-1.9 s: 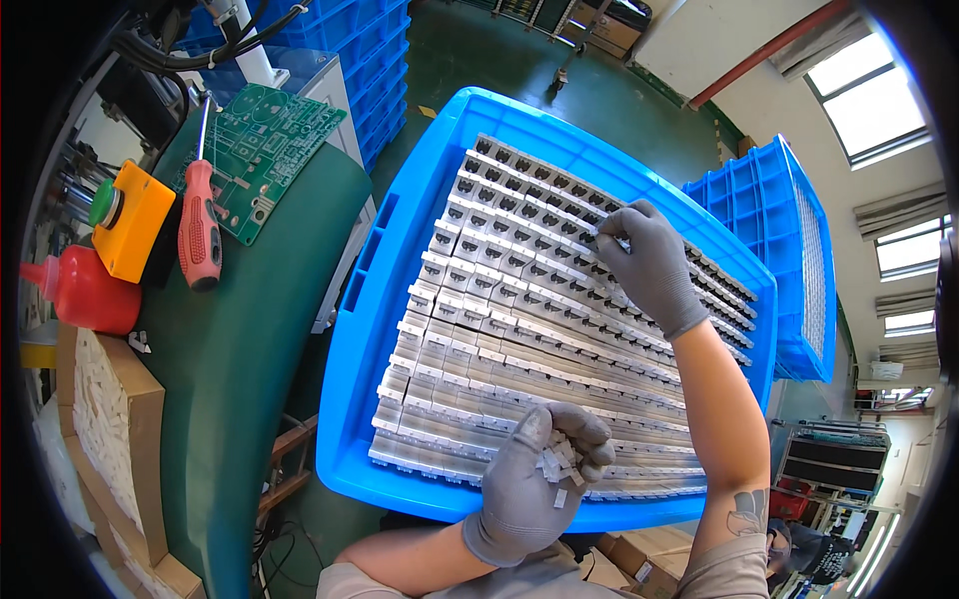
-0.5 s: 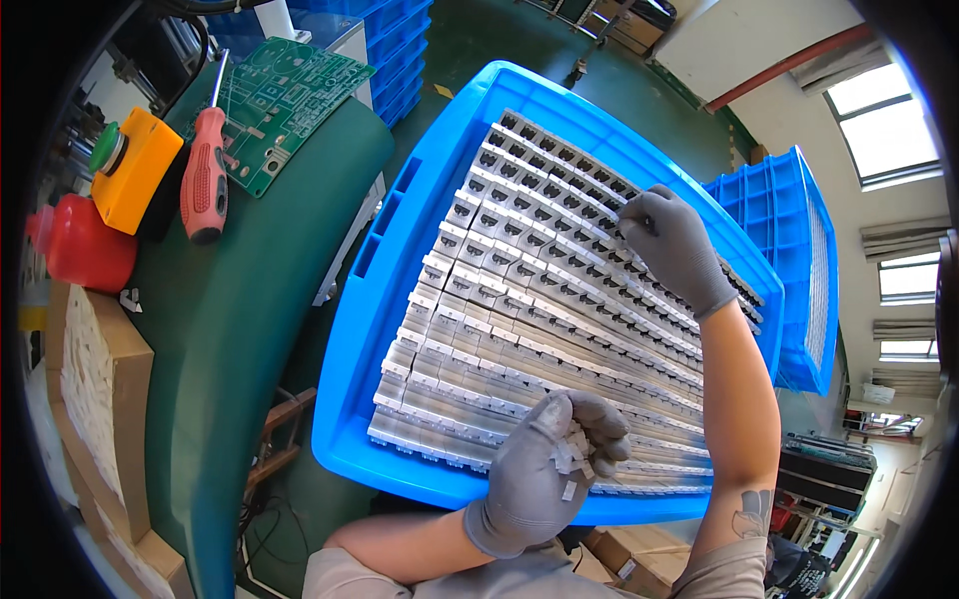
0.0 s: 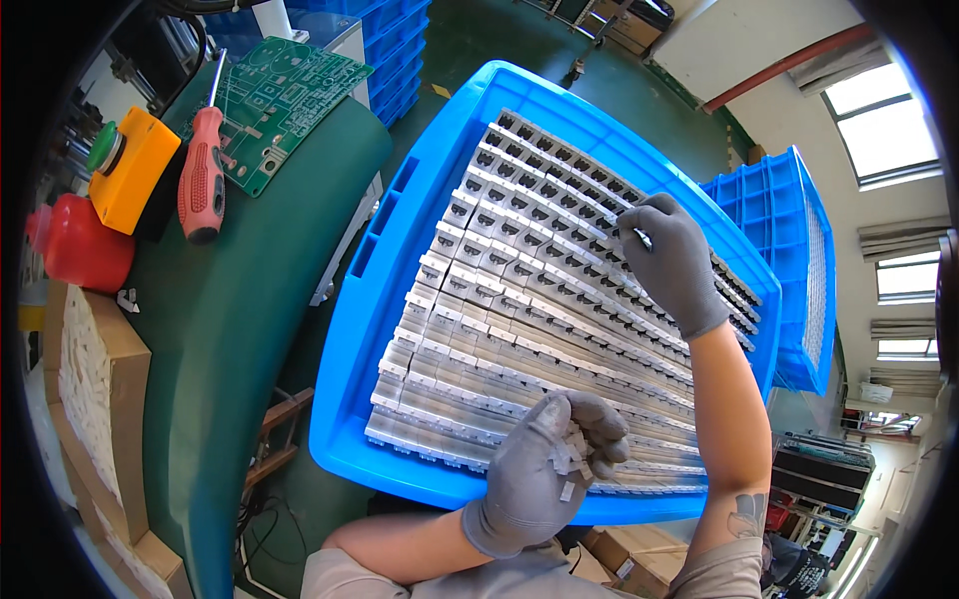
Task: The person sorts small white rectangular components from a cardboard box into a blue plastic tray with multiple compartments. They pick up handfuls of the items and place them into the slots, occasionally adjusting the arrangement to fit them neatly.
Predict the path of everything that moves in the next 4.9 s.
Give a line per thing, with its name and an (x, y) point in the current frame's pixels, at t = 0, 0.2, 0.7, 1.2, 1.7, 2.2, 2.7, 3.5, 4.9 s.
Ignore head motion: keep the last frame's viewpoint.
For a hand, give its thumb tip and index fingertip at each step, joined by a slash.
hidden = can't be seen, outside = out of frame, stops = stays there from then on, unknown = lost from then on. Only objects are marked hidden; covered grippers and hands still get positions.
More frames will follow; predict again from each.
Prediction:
handful of small white rectangular components: (572, 455) (572, 454) (572, 456) (572, 454) (572, 456) (571, 454) (563, 442) (553, 429) (557, 450)
left hand: (542, 396)/(599, 414) (542, 395)/(600, 414) (543, 395)/(599, 415) (542, 396)/(600, 416) (542, 396)/(602, 417) (544, 398)/(605, 418) (529, 391)/(587, 380) (515, 379)/(572, 369) (538, 396)/(583, 411)
right hand: (630, 233)/(623, 224) (628, 233)/(614, 220) (638, 246)/(619, 230) (633, 245)/(614, 230) (624, 221)/(622, 216) (632, 259)/(612, 226) (648, 274)/(639, 244) (623, 453)/(604, 453) (607, 207)/(612, 211)

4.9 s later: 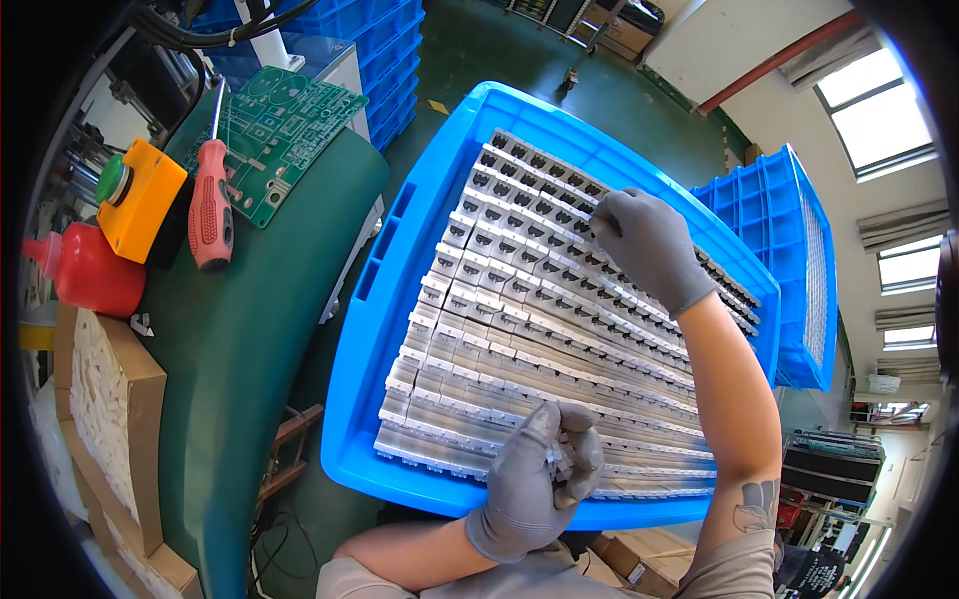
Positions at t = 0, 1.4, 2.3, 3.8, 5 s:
left hand: (539, 408)/(583, 420) (538, 408)/(588, 420) (525, 399)/(584, 389) (543, 403)/(589, 412) (538, 399)/(596, 385)
right hand: (602, 220)/(607, 223) (599, 219)/(599, 215) (625, 318)/(614, 291) (592, 221)/(596, 218) (602, 368)/(590, 343)

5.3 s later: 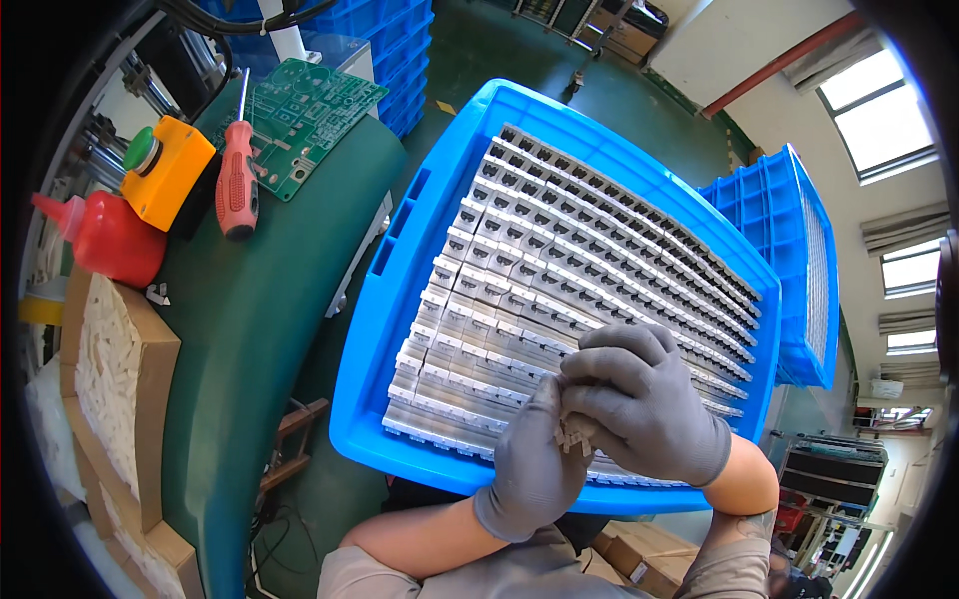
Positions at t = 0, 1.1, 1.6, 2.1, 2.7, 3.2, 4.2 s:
left hand: (547, 386)/(592, 377) (556, 385)/(604, 418) (559, 391)/(606, 420) (540, 383)/(603, 387) (549, 386)/(593, 370) (539, 369)/(595, 365) (547, 383)/(600, 395)
right hand: (586, 423)/(577, 404) (572, 196)/(576, 196) (571, 197)/(575, 197) (593, 225)/(583, 211) (593, 421)/(575, 406) (604, 407)/(612, 399) (550, 180)/(551, 178)

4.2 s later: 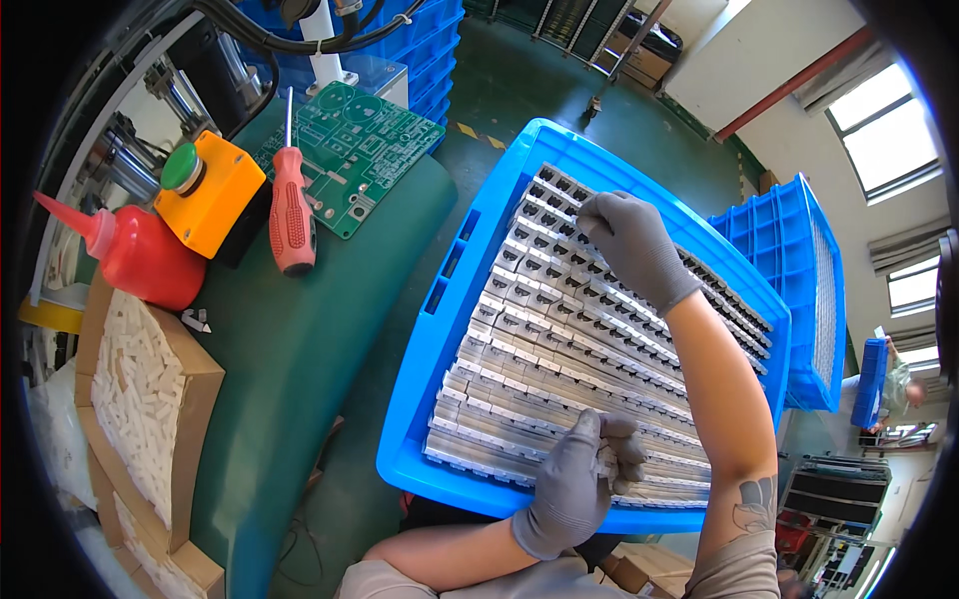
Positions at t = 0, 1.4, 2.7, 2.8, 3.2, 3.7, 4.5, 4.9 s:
left hand: (581, 414)/(628, 425) (565, 404)/(622, 385) (582, 412)/(635, 423) (582, 413)/(637, 424) (584, 415)/(639, 425) (570, 405)/(637, 409) (565, 404)/(633, 411) (575, 408)/(640, 421)
right hand: (587, 220)/(587, 217) (625, 441)/(608, 424) (573, 216)/(574, 215) (572, 215)/(573, 216) (572, 214)/(575, 214) (607, 340)/(595, 314) (634, 318)/(638, 306) (567, 212)/(570, 209)

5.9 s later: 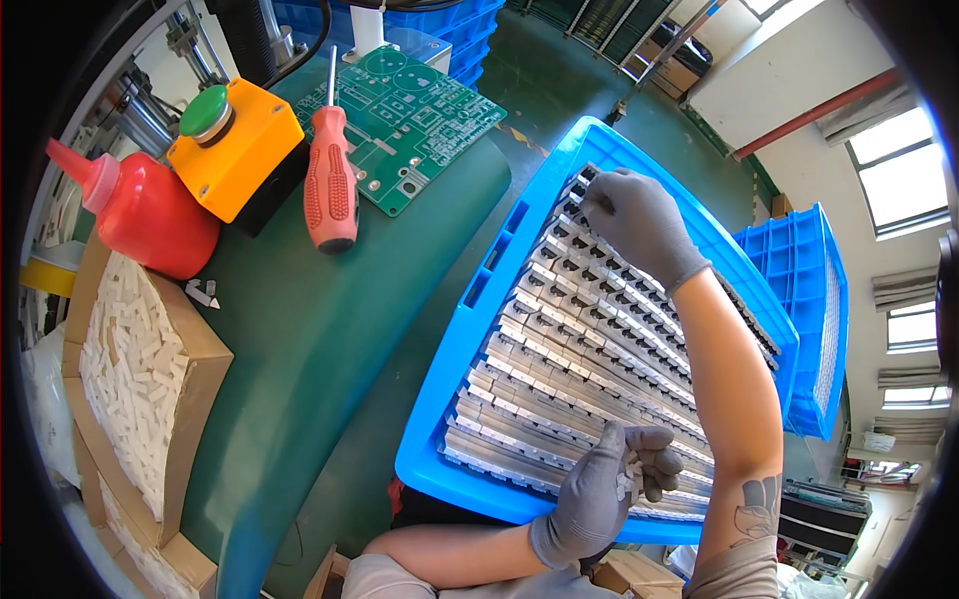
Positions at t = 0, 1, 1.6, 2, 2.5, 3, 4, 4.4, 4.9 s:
left hand: (604, 421)/(665, 438) (606, 421)/(665, 437) (588, 412)/(653, 409) (597, 410)/(653, 402) (639, 423)/(666, 439) (701, 418)/(704, 449) (695, 400)/(694, 415) (696, 405)/(693, 423) (697, 406)/(694, 425)
right hand: (595, 208)/(598, 205) (619, 241)/(600, 229) (673, 408)/(671, 390) (641, 501)/(648, 486) (697, 490)/(716, 481) (713, 463)/(727, 457) (729, 316)/(729, 313) stops

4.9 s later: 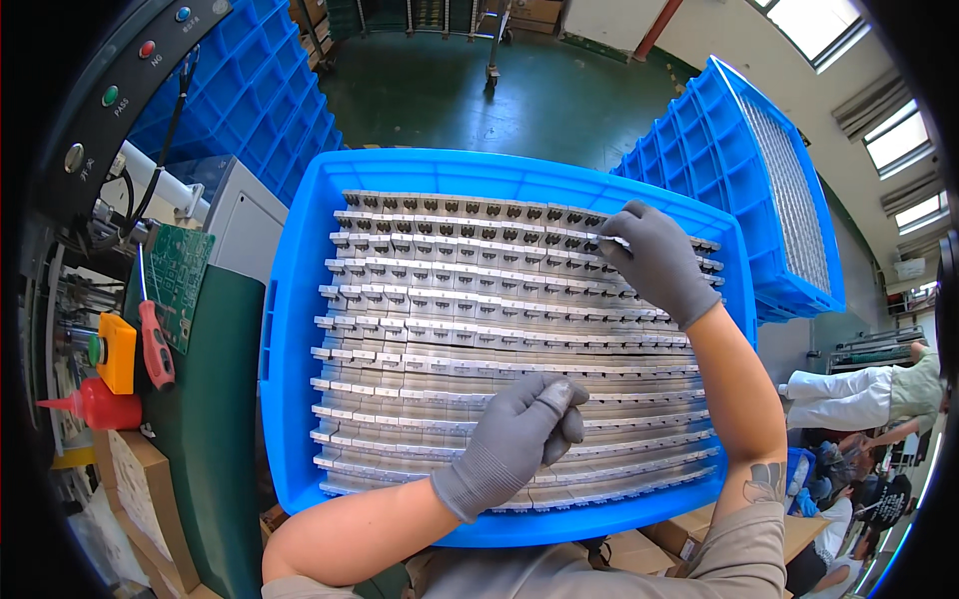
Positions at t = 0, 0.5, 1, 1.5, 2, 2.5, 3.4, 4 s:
left hand: (561, 380)/(581, 398) (518, 358)/(576, 389) (523, 356)/(580, 389) (514, 354)/(574, 395) (532, 361)/(579, 404) (529, 355)/(589, 386) (518, 351)/(588, 379) (531, 356)/(583, 375)
right hand: (611, 239)/(613, 235) (620, 259)/(606, 247) (620, 266)/(602, 249) (566, 412)/(552, 390) (574, 398)/(568, 387) (599, 239)/(599, 231) (600, 275)/(590, 253) (571, 396)/(562, 380)

